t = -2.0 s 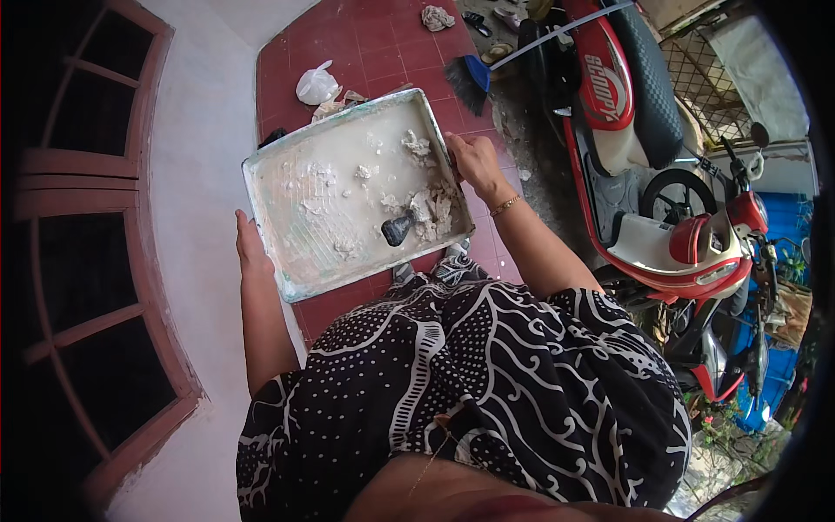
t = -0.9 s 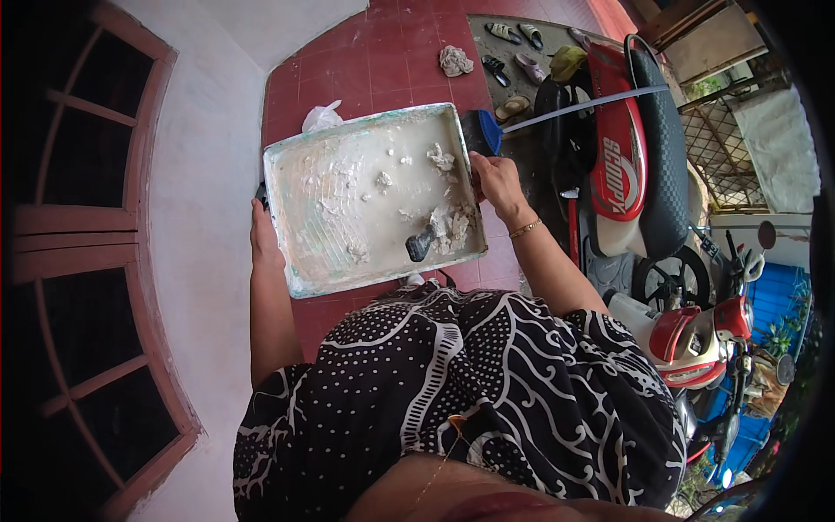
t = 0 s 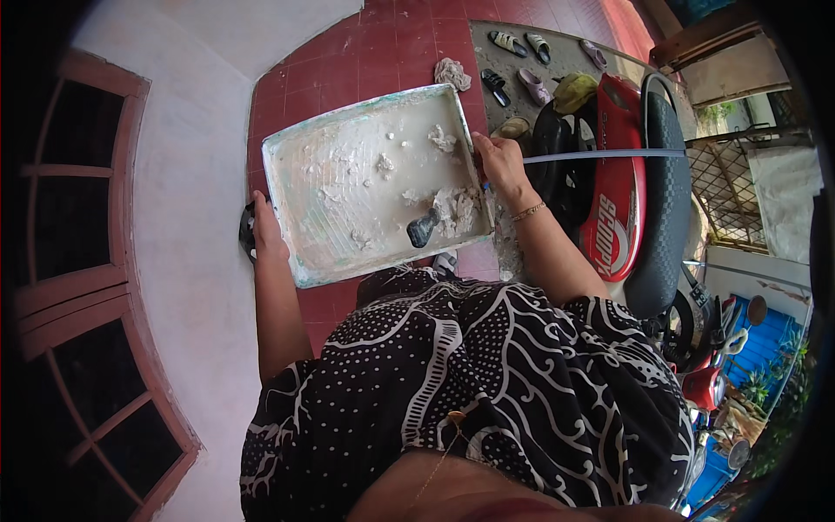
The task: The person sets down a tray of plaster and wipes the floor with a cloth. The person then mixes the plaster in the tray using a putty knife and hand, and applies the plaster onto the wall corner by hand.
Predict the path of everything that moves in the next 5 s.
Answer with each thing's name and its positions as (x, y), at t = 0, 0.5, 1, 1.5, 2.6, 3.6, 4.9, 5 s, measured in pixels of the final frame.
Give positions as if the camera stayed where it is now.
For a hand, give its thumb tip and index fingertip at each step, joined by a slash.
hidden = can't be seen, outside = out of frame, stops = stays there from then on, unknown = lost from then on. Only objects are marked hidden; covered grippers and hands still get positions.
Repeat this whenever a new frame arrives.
rectangular plaster tray: (376, 183) (379, 196) (388, 189) (392, 184) (393, 192) (387, 186) (413, 192) (412, 191)
left hand: (256, 189)/(273, 192) (260, 199)/(278, 198) (265, 194)/(289, 191) (267, 191)/(282, 188) (273, 188)/(296, 181) (279, 166)/(310, 166) (312, 184)/(343, 179) (311, 185)/(340, 180)
right hand: (475, 131)/(478, 153) (474, 144)/(478, 164) (486, 139)/(487, 165) (492, 137)/(495, 161) (486, 147)/(488, 167) (502, 151)/(497, 170) (513, 148)/(509, 165) (509, 149)/(506, 166)

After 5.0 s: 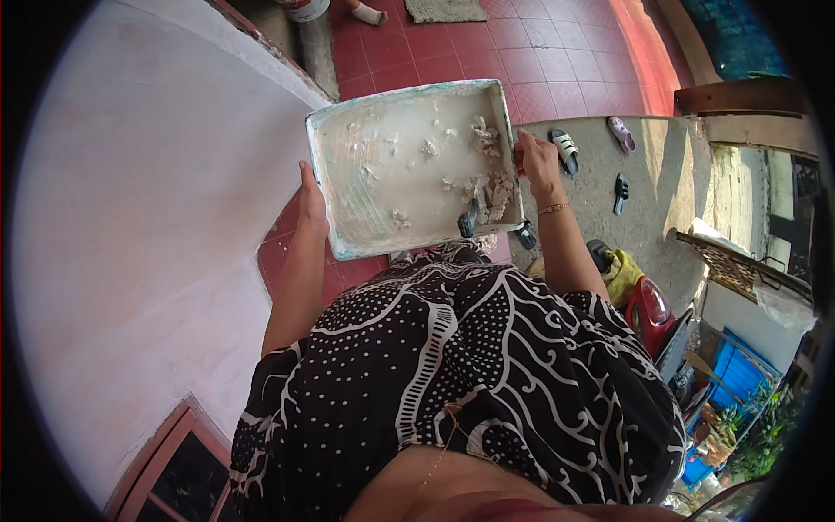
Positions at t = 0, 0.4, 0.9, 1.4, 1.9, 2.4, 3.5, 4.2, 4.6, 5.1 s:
rectangular plaster tray: (415, 168) (413, 171) (421, 178) (411, 188) (398, 191) (380, 190) (310, 289) (370, 243) (387, 234) (390, 220)
left hand: (303, 158)/(335, 154) (297, 158)/(327, 150) (313, 170)/(336, 165) (307, 175)/(339, 172) (295, 182)/(323, 173) (274, 195)/(307, 187) (280, 321)/(297, 309) (364, 287)/(371, 277) (384, 266)/(389, 259) (391, 240)/(398, 235)
right hand: (522, 130)/(516, 147) (521, 136)/(516, 153) (530, 136)/(522, 154) (514, 151)/(508, 168) (506, 147)/(498, 163) (481, 135)/(475, 157) (311, 244)/(324, 250) (348, 203)/(359, 203) (370, 204)/(379, 204) (372, 199)/(378, 196)

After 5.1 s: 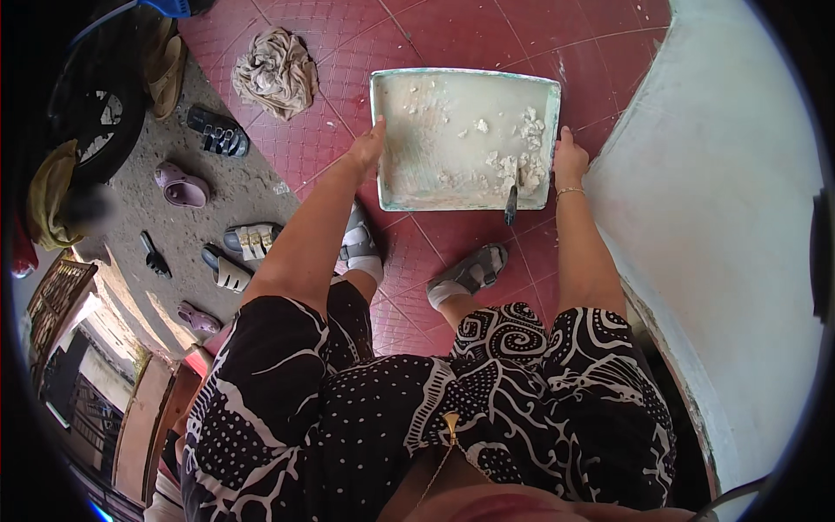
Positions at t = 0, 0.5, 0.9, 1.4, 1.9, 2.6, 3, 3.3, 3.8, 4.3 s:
rectangular plaster tray: (465, 140) (455, 124) (463, 132) stops
beige cloth rag: (274, 73) (274, 73) (301, 78) (533, 20) (491, 23) (591, 41) outside (646, 6) outside outside
left hand: (386, 114)/(384, 129) (384, 102)/(370, 117) (338, 81)/(309, 61) (606, 107)/(594, 82) (607, 78)/(596, 68) (521, 36)/outside (545, 7)/outside outside outside unknown
right hand: (568, 128)/(558, 146) (550, 87)/(544, 99) (574, 59)/(566, 63) (622, 96)/(599, 79) (611, 109)/(590, 80) (594, 24)/(606, 22) outside outside outside outside

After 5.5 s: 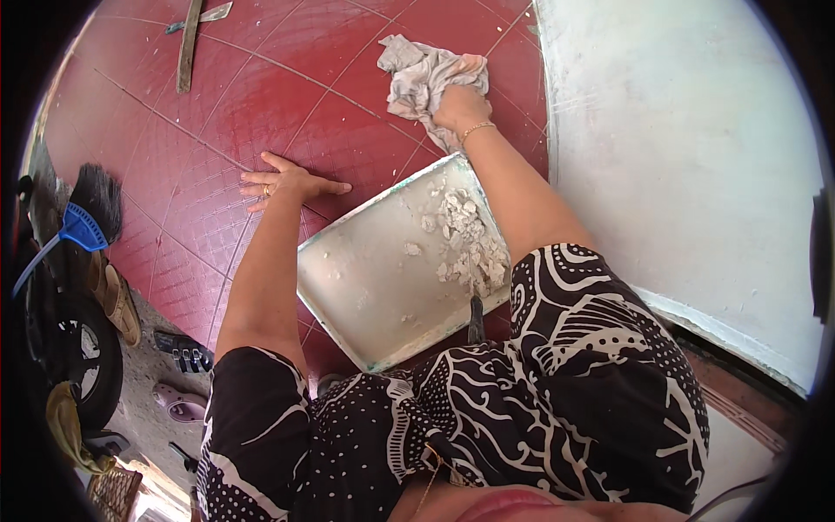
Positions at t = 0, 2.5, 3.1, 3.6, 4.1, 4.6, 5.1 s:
beige cloth rag: (431, 84) hidden hidden hidden hidden outside (612, 482)
right hand: (443, 107)/(451, 96) (619, 346)/(620, 342) (608, 388)/(610, 380) (590, 462)/(593, 457) unknown

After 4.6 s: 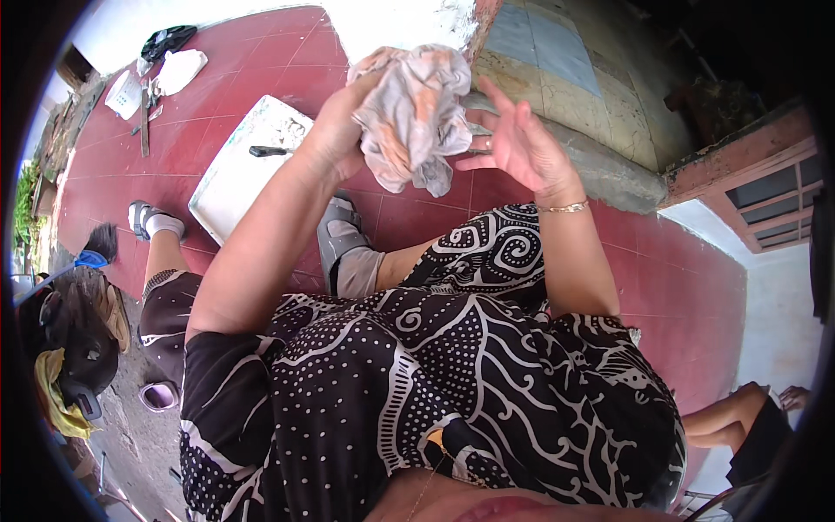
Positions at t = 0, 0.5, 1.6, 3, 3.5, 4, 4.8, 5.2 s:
rectangular plaster tray: (250, 163) (250, 163) (250, 163) (288, 152) (293, 143) (290, 132) (269, 128) (269, 128)
beige cloth rag: (412, 117) (434, 119) (491, 117) (437, 122) (445, 122) (419, 126) (350, 126) (338, 122)
left hand: (396, 65)/(423, 71) (410, 36)/(387, 51) outside/(329, 13) (278, 205)/(253, 202) (247, 168)/(270, 196) (234, 151)/(249, 166) (190, 157)/(198, 183) (265, 121)/(269, 132)
right hand: (528, 102)/(483, 88) (443, 106)/(439, 81) (505, 112)/(505, 91) (447, 124)/(437, 94) (453, 124)/(445, 94) (430, 126)/(421, 95) (352, 132)/(346, 105) (336, 128)/(331, 102)

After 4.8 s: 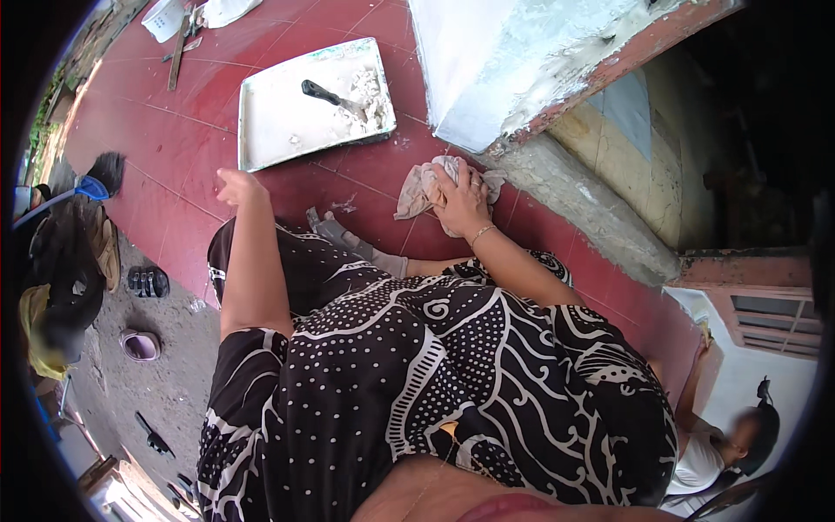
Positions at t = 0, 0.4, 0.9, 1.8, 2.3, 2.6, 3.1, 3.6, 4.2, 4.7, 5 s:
beige cloth rag: (438, 191) (423, 175) (409, 152) (386, 146) (357, 168) (331, 156) (332, 146) (375, 161) (444, 153) (431, 128) (481, 151)
left hand: (222, 163)/(227, 192) (330, 137)/(328, 146) (277, 135)/(284, 141) (244, 135)/(262, 142) (236, 138)/(255, 144) (246, 130)/(263, 138) (246, 124)/(262, 133) (245, 129)/(262, 138) (252, 118)/(270, 127) (336, 110)/(334, 120) (353, 110)/(352, 114)
right hand: (439, 197)/(440, 162) (418, 180)/(421, 145) (407, 150)/(408, 130) (392, 144)/(395, 123) (343, 176)/(340, 168) (311, 165)/(310, 163) (305, 171)/(307, 166) (361, 185)/(358, 176) (447, 144)/(454, 133) (417, 121)/(414, 115) (481, 149)/(471, 137)

